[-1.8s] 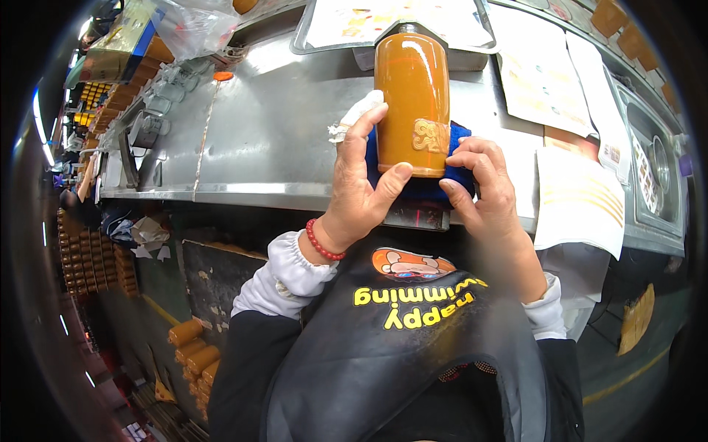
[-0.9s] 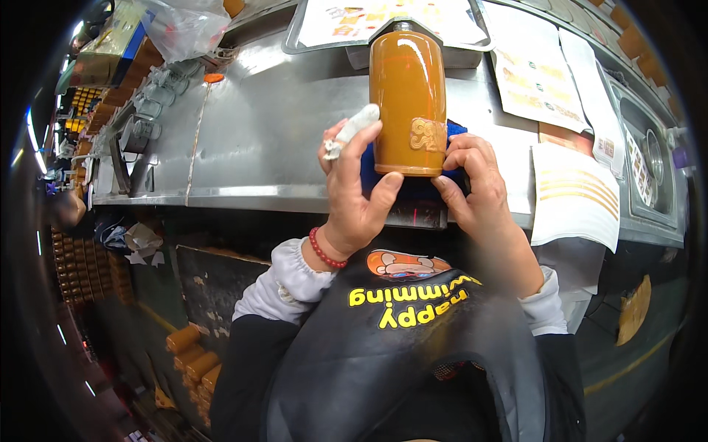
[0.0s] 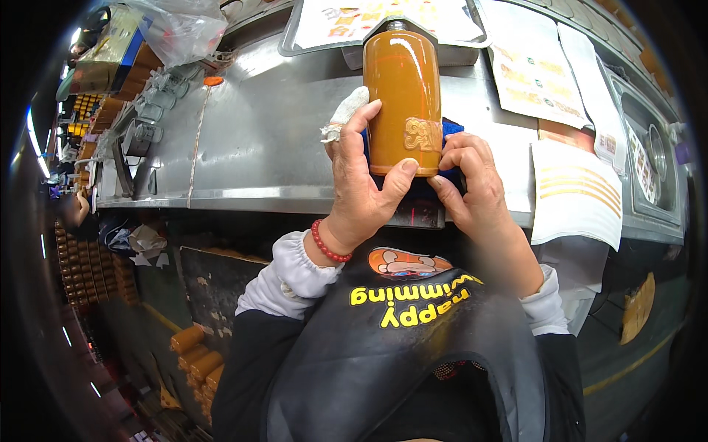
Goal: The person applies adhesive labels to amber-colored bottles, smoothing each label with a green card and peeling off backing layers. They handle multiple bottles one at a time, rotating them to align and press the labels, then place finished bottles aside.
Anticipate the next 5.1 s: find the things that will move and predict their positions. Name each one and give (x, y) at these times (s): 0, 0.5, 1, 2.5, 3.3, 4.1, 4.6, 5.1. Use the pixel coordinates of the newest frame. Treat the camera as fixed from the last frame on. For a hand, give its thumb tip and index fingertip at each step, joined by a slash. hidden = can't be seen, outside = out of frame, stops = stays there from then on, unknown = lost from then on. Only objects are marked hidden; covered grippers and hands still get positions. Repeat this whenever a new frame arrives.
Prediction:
amber bottle: (403, 102) (403, 101) (404, 102) (404, 92) (380, 113) (375, 112) stops
small square label with gold characters: (608, 145) (608, 145) (608, 145) (608, 145) (600, 145) (607, 121) (605, 111) (610, 116)
left hand: (411, 163)/(375, 107) (412, 164)/(382, 96) (409, 162)/(388, 93) (405, 187)/(428, 190) (339, 180)/(339, 153) (338, 176)/(335, 146) stops
right hand: (435, 178)/(448, 167) (434, 180)/(446, 167) (435, 179)/(446, 166) (439, 181)/(446, 163) (617, 165)/(608, 141) (615, 130)/(605, 118) (616, 132)/(608, 120) (613, 125)/(615, 124)

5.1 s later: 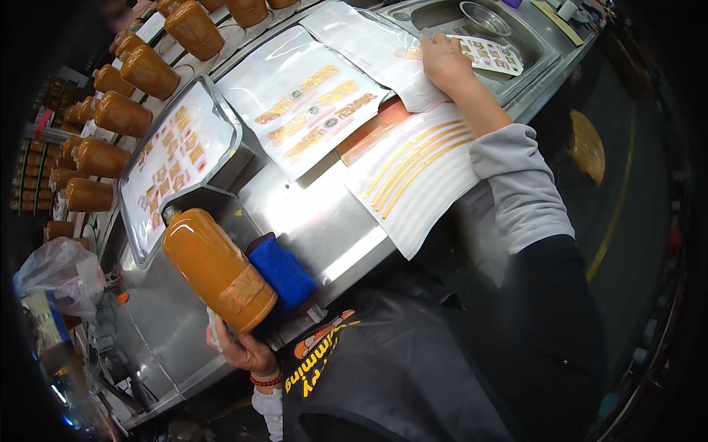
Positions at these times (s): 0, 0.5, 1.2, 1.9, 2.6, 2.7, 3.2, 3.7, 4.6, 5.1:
small square label with gold characters: (412, 52) (413, 51) (419, 46) (421, 45) (329, 40) (332, 42) (289, 68) (209, 245) (173, 299) (172, 284)
left hand: (235, 329)/(216, 315) (236, 328)/(216, 314) (238, 329)/(218, 314) (239, 328)/(217, 314) (234, 337)/(213, 318) (238, 342)/(208, 317) (264, 311)/(216, 295) (277, 301)/(208, 284) (213, 277)/(185, 242) (208, 262)/(186, 240)
right hand: (421, 56)/(424, 50) (418, 48)/(432, 47) (426, 42)/(430, 41) (427, 42)/(430, 41) (330, 34)/(336, 29) (330, 42)/(336, 38) (296, 62)/(303, 55) (232, 210)/(238, 194) (203, 247)/(200, 236) (199, 230)/(197, 218)

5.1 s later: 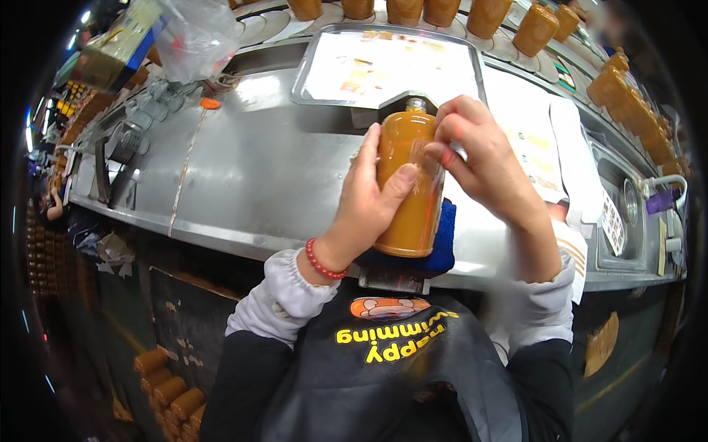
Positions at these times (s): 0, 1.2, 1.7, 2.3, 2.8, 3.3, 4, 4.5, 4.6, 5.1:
green scraper card: hidden hidden hidden hidden hidden (471, 151) (422, 242) (403, 150) stops
left hand: (411, 169)/(380, 129) (400, 158)/(380, 119) (407, 155)/(385, 120) (408, 160)/(385, 122) (410, 170)/(381, 121) (414, 175)/(381, 123) (401, 226)/(418, 157) (386, 145)/(391, 103) (373, 133)/(375, 102) (416, 94)/(433, 112)
right hand: (436, 143)/(452, 137) (429, 146)/(445, 142) (429, 194)/(430, 153) unknown

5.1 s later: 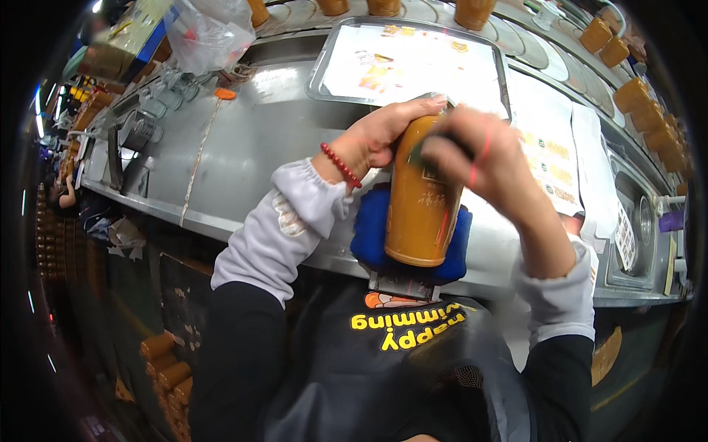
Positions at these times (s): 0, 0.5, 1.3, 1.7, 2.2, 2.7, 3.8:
amber bottle: (425, 190) (421, 192) (369, 257) (187, 349) (171, 350) hidden hidden
small square label with gold characters: (435, 173) (420, 195) (379, 251) hidden hidden hidden hidden
green scraper card: (421, 155) (497, 224) (466, 289) (330, 281) (354, 186) (315, 195) (270, 184)
left hand: (436, 97)/(452, 116) (427, 90)/(448, 107) (281, 194)/(313, 160) (161, 351)/(159, 348) (158, 355)/(160, 355) (122, 292)/(114, 291) outside
right hand: (440, 160)/(441, 146) (495, 213)/(500, 207) (503, 222)/(514, 192) (350, 237)/(354, 212) (384, 143)/(388, 130) (322, 171)/(331, 155) (359, 261)/(344, 223)

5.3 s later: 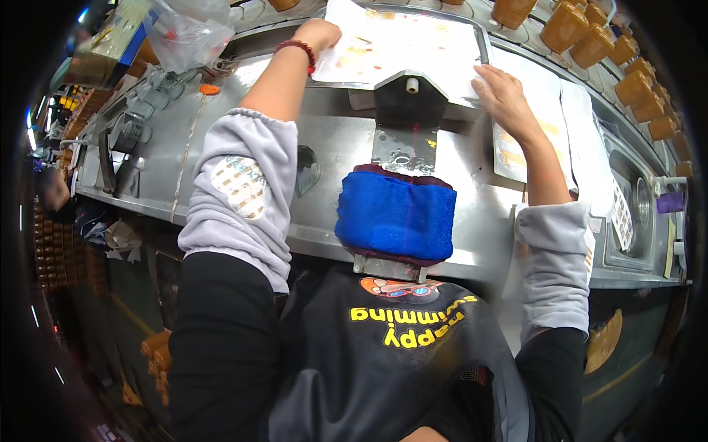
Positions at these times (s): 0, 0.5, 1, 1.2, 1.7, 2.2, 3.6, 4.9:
wide white sheet of gold and red decals: (393, 46) (341, 46) (329, 48) (355, 47) stops
narrow white sheet of gold and red decals: (621, 217) (621, 217) (621, 217) (621, 217) (617, 206) (613, 207) (630, 98) (449, 63)
left hand: (332, 40)/(326, 43) (283, 40)/(281, 45) (268, 32)/(252, 24) outside outside (549, 23)/(538, 17) (580, 126)/(565, 107) (449, 60)/(431, 27)
right hand: (474, 83)/(476, 68) (513, 87)/(514, 75) (643, 206)/(637, 200) (647, 255)/(641, 258) (624, 226)/(620, 224) (608, 230)/(606, 228) (639, 125)/(626, 108) (619, 221)/(612, 221)

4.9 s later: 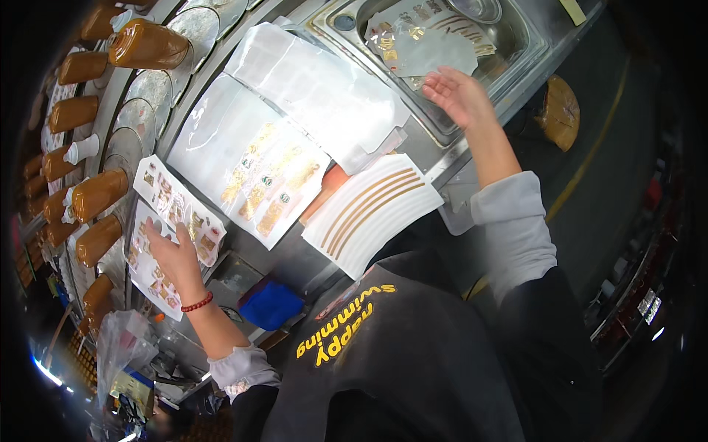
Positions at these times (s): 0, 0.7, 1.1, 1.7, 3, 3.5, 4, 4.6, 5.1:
white-backed wet decal sheets: (429, 51) (427, 56) (417, 54) (416, 48) (414, 53) (413, 59) (408, 59) (416, 53) (444, 57)
left hand: (179, 225)/(149, 220) (308, 145)/(288, 120) (306, 140)/(290, 116) (305, 136)/(288, 118) (313, 137)/(298, 115) (317, 137)/(303, 115) (323, 135)/(311, 114) (354, 112)/(345, 97) (428, 66)/(427, 69)
right hand: (441, 68)/(435, 70) (457, 57)/(454, 54) (453, 57)/(453, 58) (451, 55)/(448, 54) (444, 53)/(442, 59) (432, 61)/(434, 71) (426, 70)/(418, 64) (440, 67)/(431, 61) (476, 85)/(459, 72)

